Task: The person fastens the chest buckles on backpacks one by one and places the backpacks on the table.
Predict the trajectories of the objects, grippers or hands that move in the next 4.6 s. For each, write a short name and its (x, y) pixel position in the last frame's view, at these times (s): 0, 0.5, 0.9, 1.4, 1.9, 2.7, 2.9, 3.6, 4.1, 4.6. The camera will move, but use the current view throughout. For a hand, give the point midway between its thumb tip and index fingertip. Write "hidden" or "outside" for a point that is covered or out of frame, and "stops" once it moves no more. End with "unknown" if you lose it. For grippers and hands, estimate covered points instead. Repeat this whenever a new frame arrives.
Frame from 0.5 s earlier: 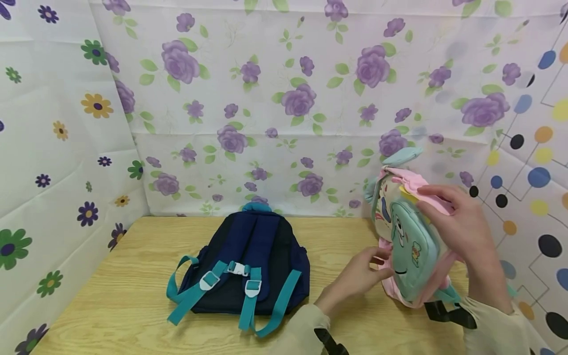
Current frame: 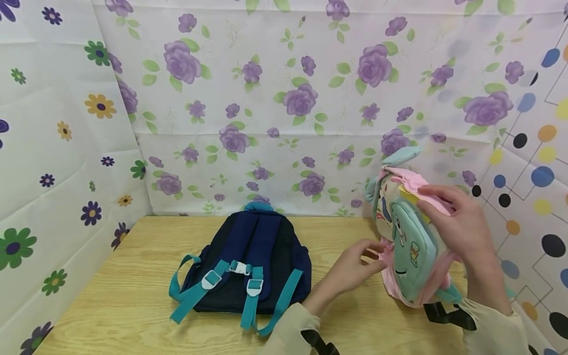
pink and mint backpack: (417, 237) (413, 237) (407, 236) (398, 236) (390, 236) (375, 238) (371, 240) (361, 246) stops
left hand: (381, 252) (380, 248) (374, 251) (369, 251) (365, 251) (329, 238) (324, 237) (323, 234) (313, 227) (311, 233)
right hand: (411, 194) (408, 193) (401, 194) (390, 196) (381, 201) (362, 206) (355, 207) (325, 222) (325, 221) (325, 226)

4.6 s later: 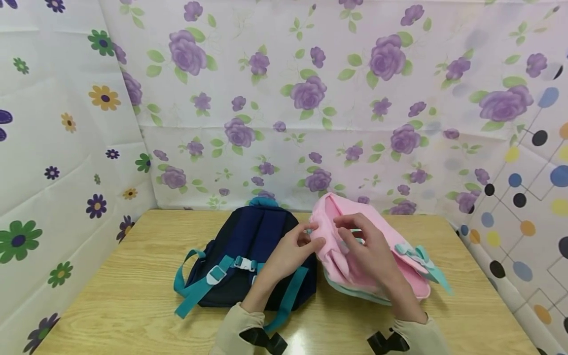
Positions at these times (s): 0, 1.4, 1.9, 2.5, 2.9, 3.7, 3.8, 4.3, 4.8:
pink and mint backpack: (368, 248) (372, 257) (375, 259) stops
left hand: (318, 230) (316, 250) (317, 249) (346, 250) (364, 252) (383, 259) stops
right hand: (332, 224) (374, 241) (386, 243) (396, 248) (398, 248) (398, 253) (397, 255) (397, 264) (397, 265)

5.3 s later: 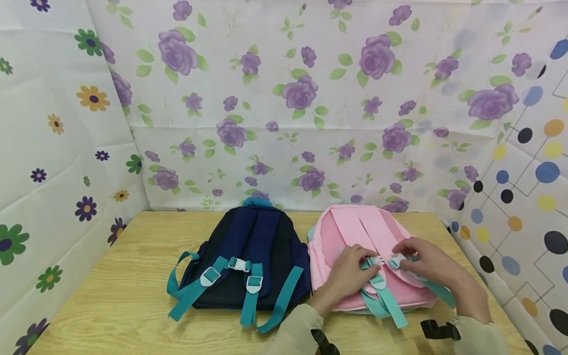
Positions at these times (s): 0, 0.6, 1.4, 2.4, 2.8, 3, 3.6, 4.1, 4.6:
right hand: (389, 257) (378, 265) (383, 256) (379, 251) (377, 250) stops

